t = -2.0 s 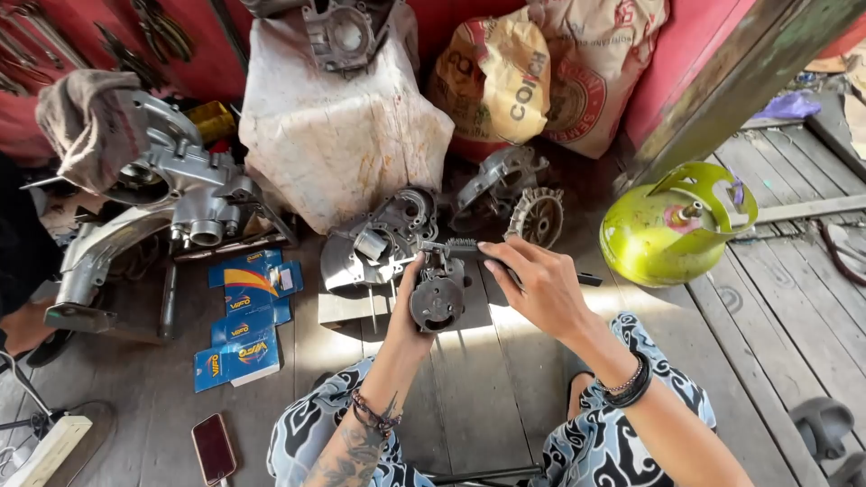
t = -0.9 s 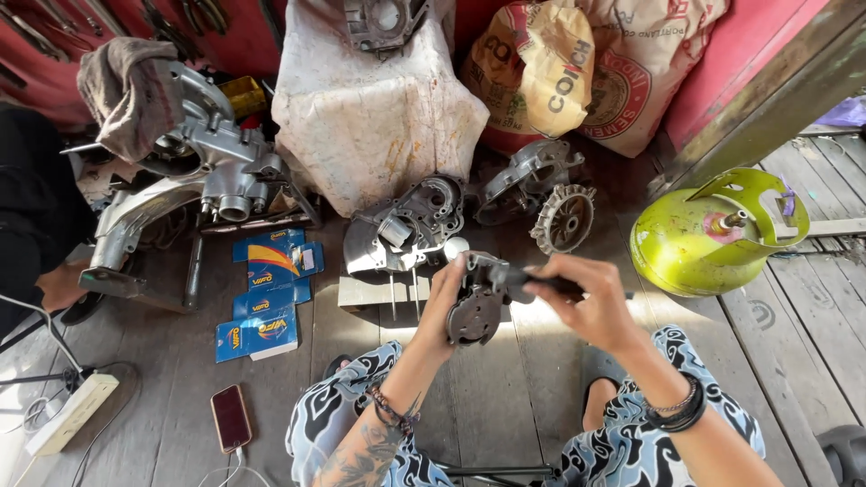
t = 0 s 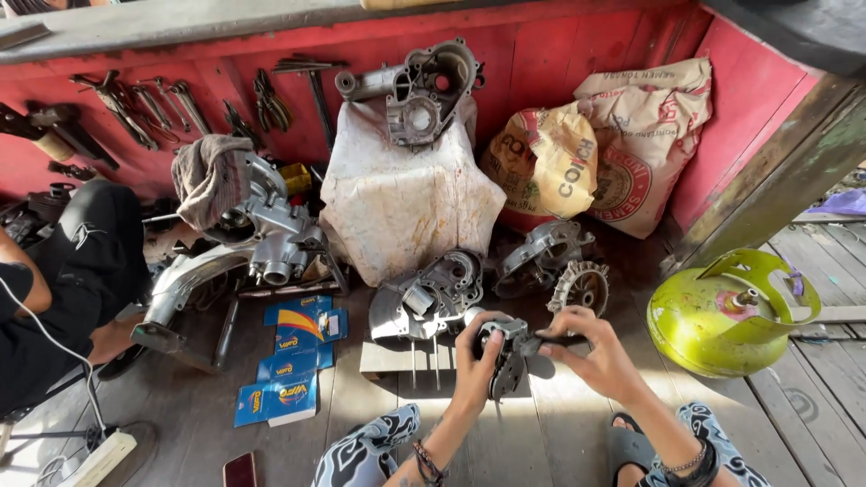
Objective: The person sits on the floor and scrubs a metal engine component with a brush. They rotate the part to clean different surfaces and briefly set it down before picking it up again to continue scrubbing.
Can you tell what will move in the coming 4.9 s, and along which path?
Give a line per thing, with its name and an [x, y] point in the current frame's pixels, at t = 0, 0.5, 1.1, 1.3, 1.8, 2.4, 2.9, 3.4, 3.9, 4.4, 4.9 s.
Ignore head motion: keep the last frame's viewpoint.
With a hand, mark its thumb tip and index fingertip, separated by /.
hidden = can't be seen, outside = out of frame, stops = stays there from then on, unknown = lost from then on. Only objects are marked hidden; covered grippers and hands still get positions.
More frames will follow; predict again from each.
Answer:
small metal engine component: [505, 356] [503, 355] [499, 354] [499, 352] [502, 356] [513, 359] [522, 367] stops
black-handled wire brush: [558, 340] [556, 341] [562, 325] [561, 326] [563, 330] [569, 326] [580, 338] [584, 339] [588, 338] stops
left hand: [499, 328]/[511, 321] [504, 341]/[510, 326] [496, 336]/[507, 323] [495, 335]/[505, 322] [502, 336]/[510, 325] [520, 353]/[525, 332] [545, 384]/[534, 345] stops
right hand: [541, 351]/[549, 345] [539, 357]/[545, 349] [548, 336]/[552, 330] [546, 335]/[548, 325] [547, 341]/[556, 332] [559, 335]/[555, 331] [562, 362]/[566, 353] [560, 358]/[567, 347] [567, 355]/[572, 346] [563, 353]/[568, 332] [567, 353]/[570, 331]

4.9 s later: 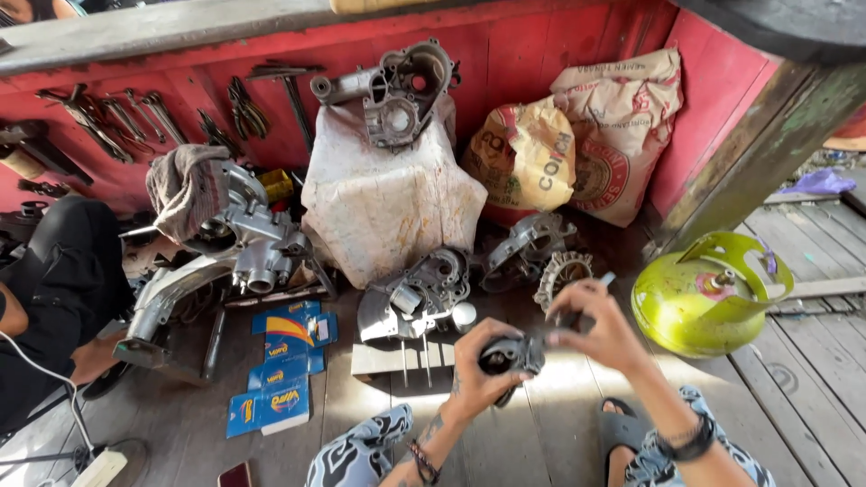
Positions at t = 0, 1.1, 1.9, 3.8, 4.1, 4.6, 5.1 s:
small metal engine component: [510, 357] [518, 367] [517, 362] [523, 394] [560, 421] [571, 413] [546, 399]
black-handled wire brush: [568, 321] [580, 324] [579, 337] hidden hidden [625, 428] [605, 420]
left hand: [530, 377]/[520, 338] [542, 392]/[530, 348] [546, 383]/[530, 339] [535, 378]/[531, 372] [570, 384]/[571, 384] [575, 356]/[562, 366] [548, 353]/[544, 351]

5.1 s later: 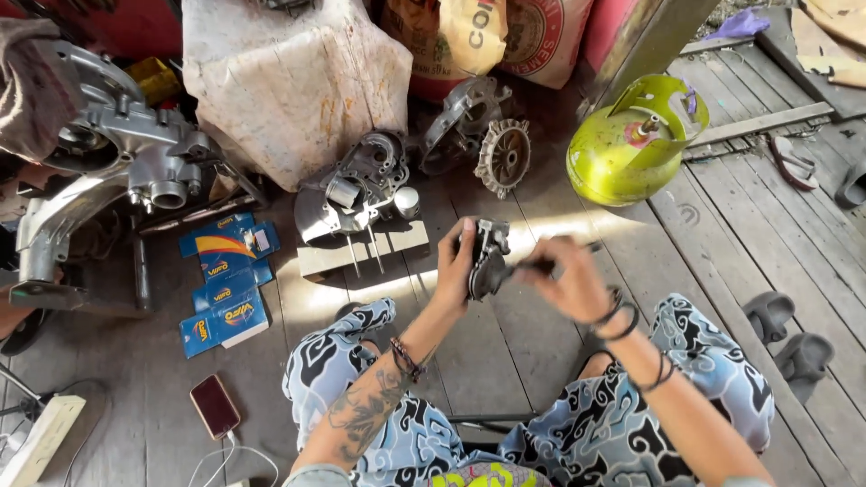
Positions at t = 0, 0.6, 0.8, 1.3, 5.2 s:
small metal engine component: [487, 260] [491, 269] [479, 290] [457, 335] [604, 222]
black-handled wire brush: [541, 268] [536, 287] [529, 290] [505, 338] [640, 180]
left hand: [485, 214]/[483, 217] [493, 221]/[487, 220] [478, 242]/[471, 242] [442, 299]/[451, 295] [271, 229]/[234, 222]
right hand: [513, 271]/[535, 268] [508, 292]/[526, 284] [503, 301]/[522, 288] [482, 359]/[500, 338] [622, 230]/[618, 182]

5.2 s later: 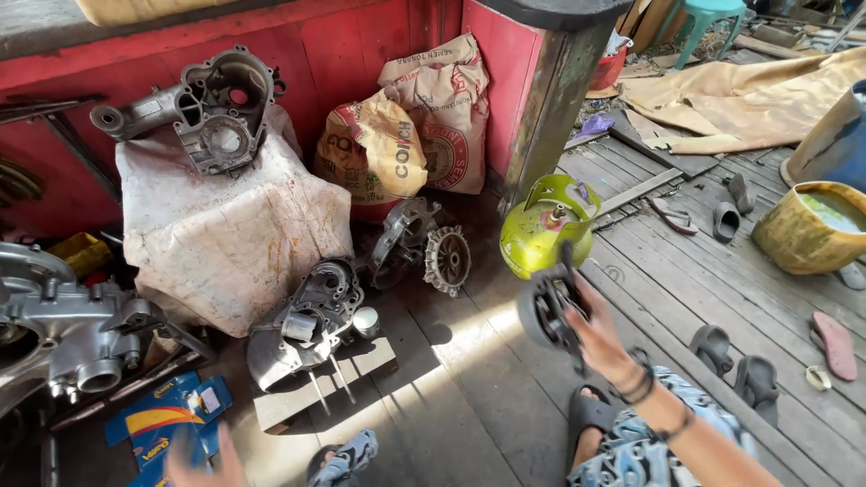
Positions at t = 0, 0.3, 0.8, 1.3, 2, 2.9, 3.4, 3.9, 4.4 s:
small metal engine component: [552, 311] [510, 307] [463, 328] [452, 307] [454, 322] [443, 322] [427, 323] [444, 331] [427, 327]
black-handled wire brush: [568, 271] [529, 274] [518, 330] [512, 350] [505, 352] [497, 341] [482, 353] [487, 346] [480, 343]
left hand: [233, 393]/[190, 395] [479, 305]/[459, 286] [442, 304]/[433, 298] [450, 309]/[429, 288] [457, 326]/[448, 300] [422, 315]/[424, 304] [411, 313]/[409, 314] [429, 317]/[410, 314] [422, 323]/[398, 321]
right hand: [569, 316]/[552, 274] [525, 318]/[524, 269] [518, 331]/[509, 314] [508, 356]/[520, 359] [494, 349]/[503, 360] [490, 344]/[490, 337] [472, 353]/[482, 360] [473, 343]/[477, 352] [471, 343]/[473, 353]

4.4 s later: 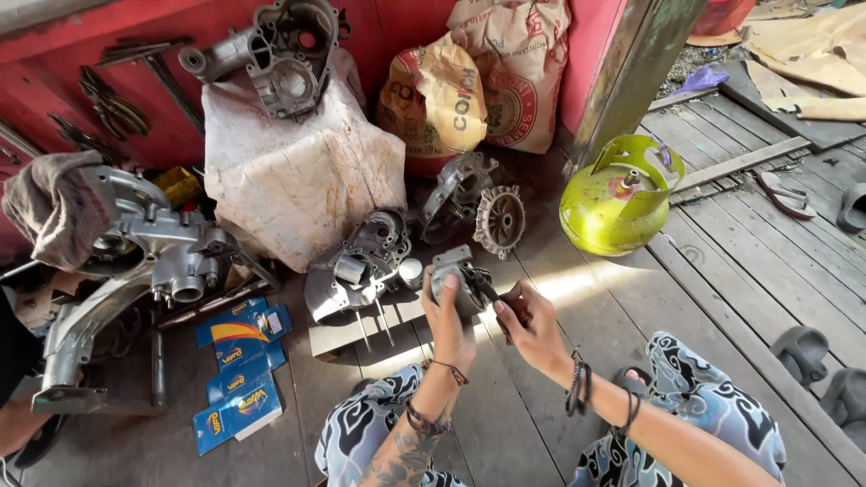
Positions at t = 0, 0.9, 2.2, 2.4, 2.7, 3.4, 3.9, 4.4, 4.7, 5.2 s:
small metal engine component: [460, 283] [465, 284] [473, 297] [477, 304] [477, 305] [485, 306] [484, 307] [473, 305] [470, 306] [465, 297]
black-handled wire brush: [509, 306] [507, 303] [530, 299] [525, 308] [525, 308] [541, 295] [546, 292] [520, 325] [516, 330] [507, 328]
left hand: [453, 278]/[434, 274] [459, 277]/[435, 272] [447, 264]/[484, 270] [449, 265]/[484, 272] [452, 266]/[492, 275] [466, 256]/[497, 279] [458, 267]/[495, 274] [443, 274]/[467, 273] [445, 279]/[471, 276] [441, 266]/[446, 268]
right hand: [499, 304]/[501, 314] [500, 300]/[503, 314] [515, 299]/[524, 303] [507, 314]/[519, 315] [510, 314]/[521, 312] [501, 323]/[524, 310] [510, 312]/[526, 306] [499, 325]/[509, 347] [500, 325]/[516, 348] [502, 319]/[512, 356]

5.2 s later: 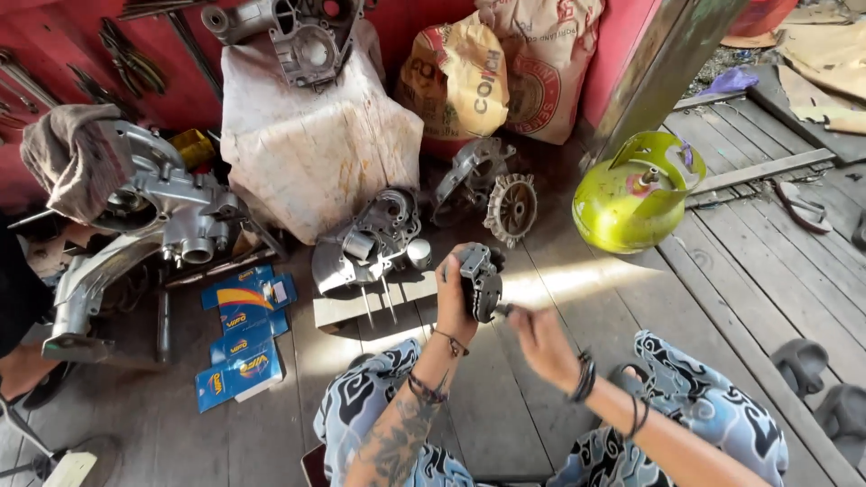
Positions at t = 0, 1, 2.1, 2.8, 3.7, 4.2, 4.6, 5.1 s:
small metal engine component: [479, 281] [500, 299] [492, 294] [498, 305] [489, 285] [484, 285] [492, 288] [495, 288]
black-handled wire brush: [518, 315] [559, 294] [558, 294] [563, 300] [582, 282] [540, 324] [552, 313] [545, 312]
left hand: [457, 248]/[462, 252] [503, 245]/[489, 265] [491, 249]/[485, 266] [499, 252]/[493, 273] [466, 241]/[493, 256] [463, 240]/[471, 252] [479, 253]/[485, 253] [479, 254]/[499, 260]
right hand: [514, 305]/[521, 344] [518, 315]/[541, 302] [525, 309]/[553, 298] [528, 317]/[560, 297] [553, 294]/[573, 291] [522, 319]/[528, 326] [525, 317]/[534, 321] [533, 302]/[539, 317]

